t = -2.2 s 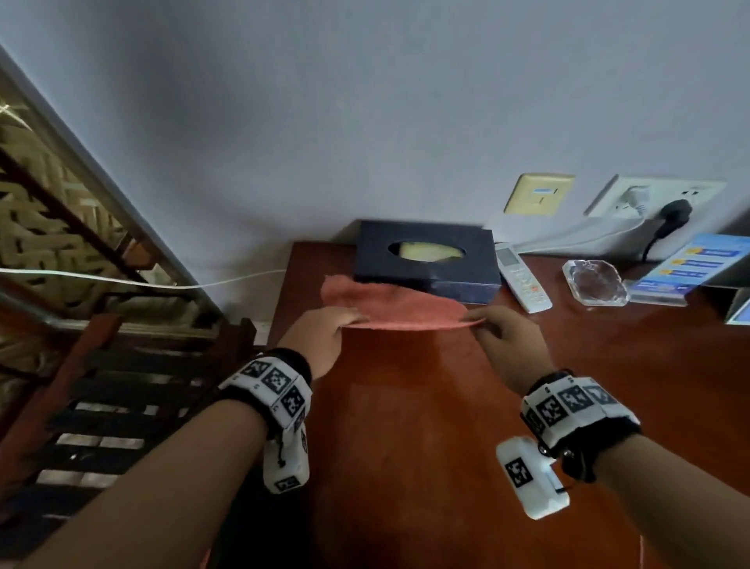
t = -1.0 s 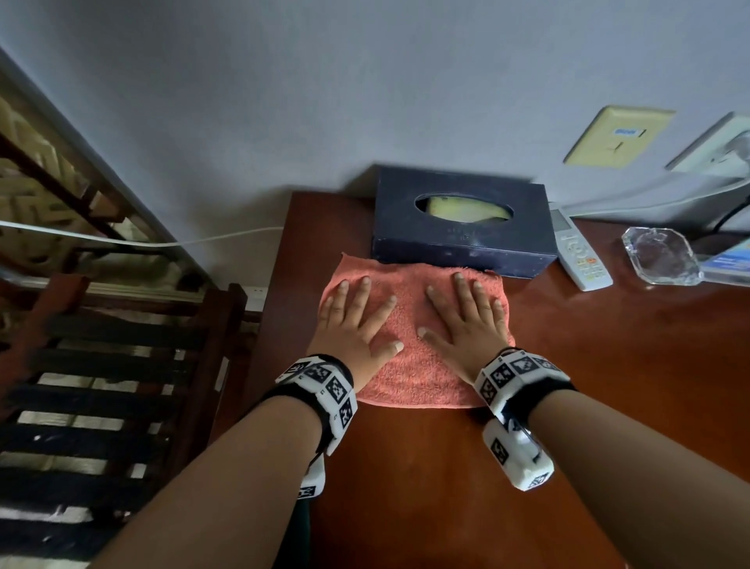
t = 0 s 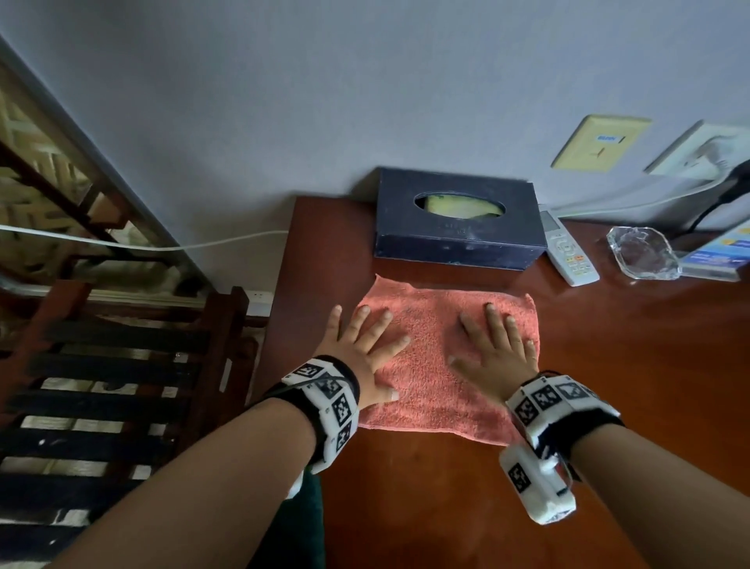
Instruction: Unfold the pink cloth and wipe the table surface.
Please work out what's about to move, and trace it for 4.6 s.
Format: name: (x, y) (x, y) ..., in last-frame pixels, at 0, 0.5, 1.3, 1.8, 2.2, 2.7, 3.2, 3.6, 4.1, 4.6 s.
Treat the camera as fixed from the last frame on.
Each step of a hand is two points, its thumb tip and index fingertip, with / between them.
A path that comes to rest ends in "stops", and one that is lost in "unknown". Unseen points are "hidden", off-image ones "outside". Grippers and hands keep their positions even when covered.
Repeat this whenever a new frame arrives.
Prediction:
pink cloth: (446, 355) (438, 324) (448, 384) (444, 328) (451, 401) (415, 391) (408, 341) (455, 485) (438, 346) (441, 373)
left hand: (397, 392)/(406, 334) (368, 377)/(352, 306) (362, 401)/(346, 312) (370, 401)/(347, 312) (366, 393)/(347, 312) (329, 392)/(320, 333) (327, 386)/(320, 330) (339, 385)/(337, 325) (347, 405)/(343, 334) (353, 404)/(344, 329)
right hand: (444, 353)/(459, 311) (370, 328)/(386, 283) (388, 398)/(399, 342) (378, 319)/(402, 277) (383, 431)/(397, 363) (333, 412)/(346, 351) (338, 363)/(343, 312) (380, 513)/(399, 452) (369, 351)/(388, 302) (354, 396)/(370, 340)

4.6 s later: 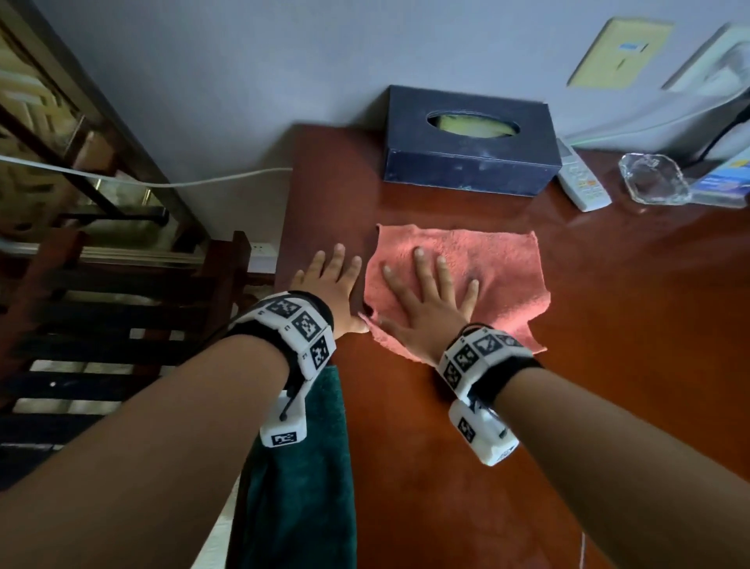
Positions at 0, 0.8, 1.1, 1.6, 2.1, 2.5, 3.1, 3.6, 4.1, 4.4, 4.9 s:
pink cloth: (457, 290) (495, 481) (466, 392) (480, 380) (492, 517) (490, 512) (540, 470) (472, 425) (440, 306) (441, 303) (478, 423)
left hand: (369, 324)/(357, 254) (389, 447)/(378, 358) (378, 432)/(380, 358) (385, 432)/(378, 354) (387, 431)/(387, 358) (441, 505)/(430, 438) (499, 461)/(458, 390) (440, 445)/(407, 394) (411, 311)/(393, 269) (413, 311)/(407, 270) (441, 444)/(433, 388)
right hand: (371, 315)/(384, 262) (399, 517)/(410, 441) (386, 402)/(388, 346) (401, 390)/(401, 341) (415, 563)/(422, 495) (438, 530)/(437, 448) (529, 506)/(523, 427) (445, 456)/(440, 400) (417, 327)/(413, 284) (416, 326)/(414, 283) (453, 462)/(459, 395)

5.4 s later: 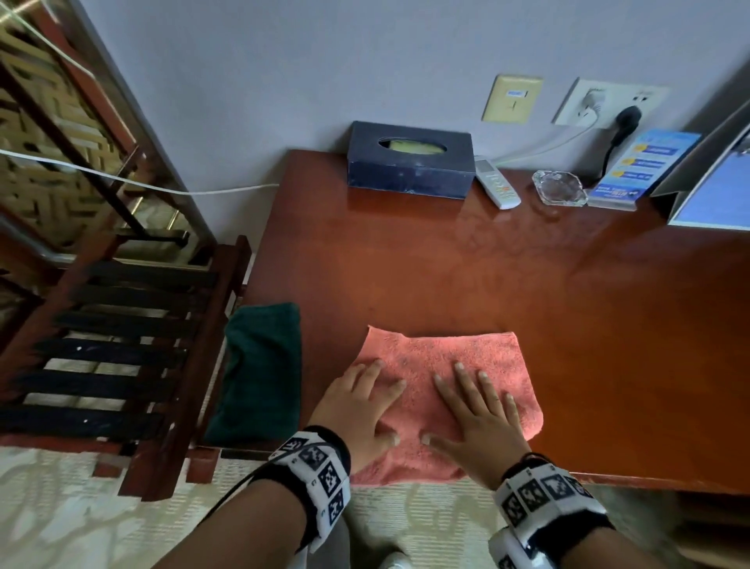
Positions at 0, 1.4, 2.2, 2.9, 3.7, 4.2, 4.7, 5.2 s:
pink cloth: (436, 404) (468, 382) (457, 404) (462, 318) (460, 274) (458, 277) (451, 255) (490, 292)
left hand: (400, 431)/(404, 373) (377, 336)/(369, 303) (380, 336)/(371, 303) (380, 336)/(372, 302) (385, 286)/(374, 252) stops
right hand: (421, 436)/(439, 373) (394, 391)/(424, 331) (389, 398)/(423, 352) (401, 304)/(430, 272) (408, 256)/(411, 229) (403, 278)/(405, 244) (402, 236)/(413, 207) (442, 277)/(461, 245)

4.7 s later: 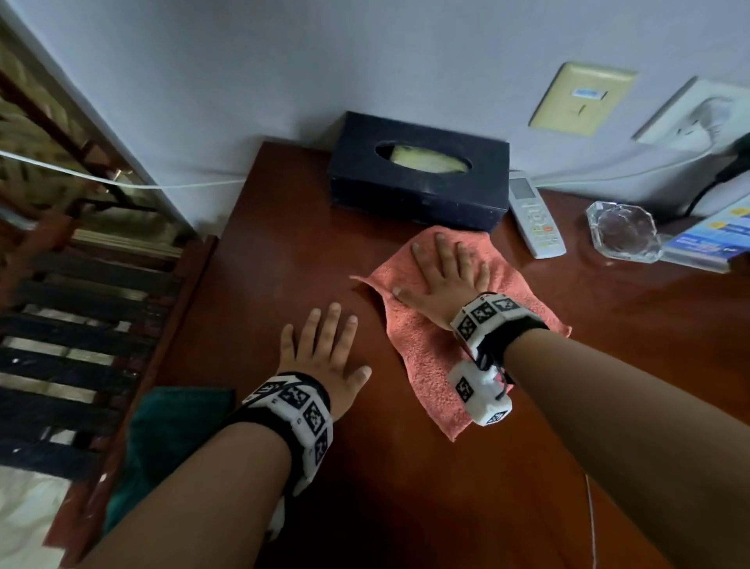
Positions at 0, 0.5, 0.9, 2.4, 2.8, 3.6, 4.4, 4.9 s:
pink cloth: (457, 320) (502, 391) (491, 340) (488, 404) (487, 415) (472, 562) outside (521, 547)
left hand: (367, 363)/(351, 315) (368, 363)/(350, 315) (368, 362)/(350, 314) (402, 433)/(390, 377) stops
right hand: (393, 288)/(415, 243) (440, 359)/(473, 310) (429, 293)/(464, 255) (416, 355)/(447, 309) (417, 382)/(441, 332) (402, 534)/(418, 473) outside/(423, 549) (429, 490)/(460, 421)

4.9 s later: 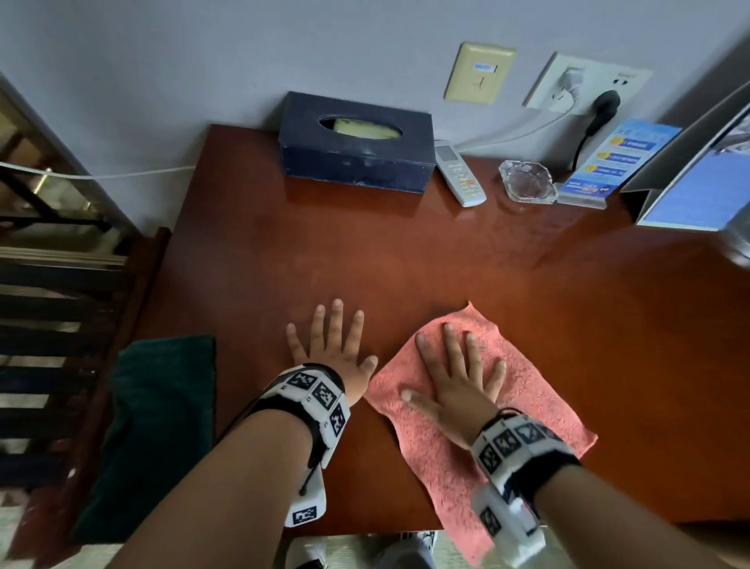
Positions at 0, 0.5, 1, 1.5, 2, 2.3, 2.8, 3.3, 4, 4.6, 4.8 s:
pink cloth: (476, 417) (462, 362) (451, 300) (457, 275) (454, 343) (447, 352) (365, 325) (370, 275) (508, 284) (519, 251) (524, 250)
left hand: (373, 352)/(356, 310) (372, 351)/(356, 310) (398, 317)/(381, 272) (407, 319)/(381, 279) (430, 299)/(423, 258) (415, 356)/(404, 308) (309, 294)/(282, 265) (364, 271)/(333, 242) (466, 301)/(456, 265) (422, 307)/(412, 265) (421, 307)/(412, 267)
right hand: (398, 391)/(417, 336) (392, 330)/(410, 286) (396, 261)/(409, 231) (406, 246)/(417, 216) (399, 339)/(410, 282) (427, 359)/(426, 302) (346, 343)/(334, 294) (358, 277)/(355, 243) (484, 291)/(495, 252) (464, 250)/(471, 216) (464, 243)/(474, 209)

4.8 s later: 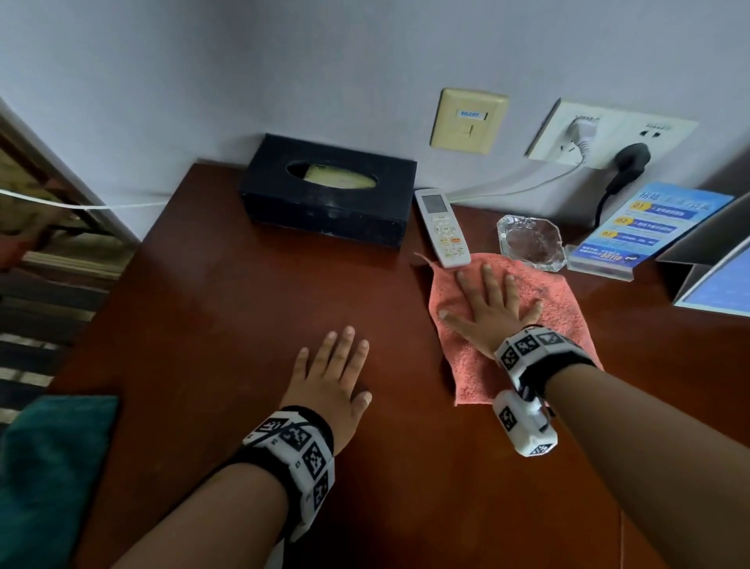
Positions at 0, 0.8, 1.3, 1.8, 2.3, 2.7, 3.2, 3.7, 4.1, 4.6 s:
pink cloth: (511, 327) (460, 501) (465, 386) outside (442, 497) outside outside outside outside (529, 426)
left hand: (367, 389)/(362, 339) (339, 454)/(326, 396) (341, 453)/(327, 398) (341, 450)/(332, 395) (342, 450)/(332, 395) (343, 448)/(332, 392) (342, 448)/(333, 392) (342, 449)/(331, 391) (401, 392)/(398, 339) (444, 395)/(422, 347)
right hand: (438, 312)/(458, 271) (372, 474)/(402, 410) (389, 368)/(427, 322) (358, 544)/(391, 474) (362, 474)/(396, 417) outside/(411, 538) (353, 568)/(403, 510) outside outside/(469, 499) (453, 388)/(475, 347)

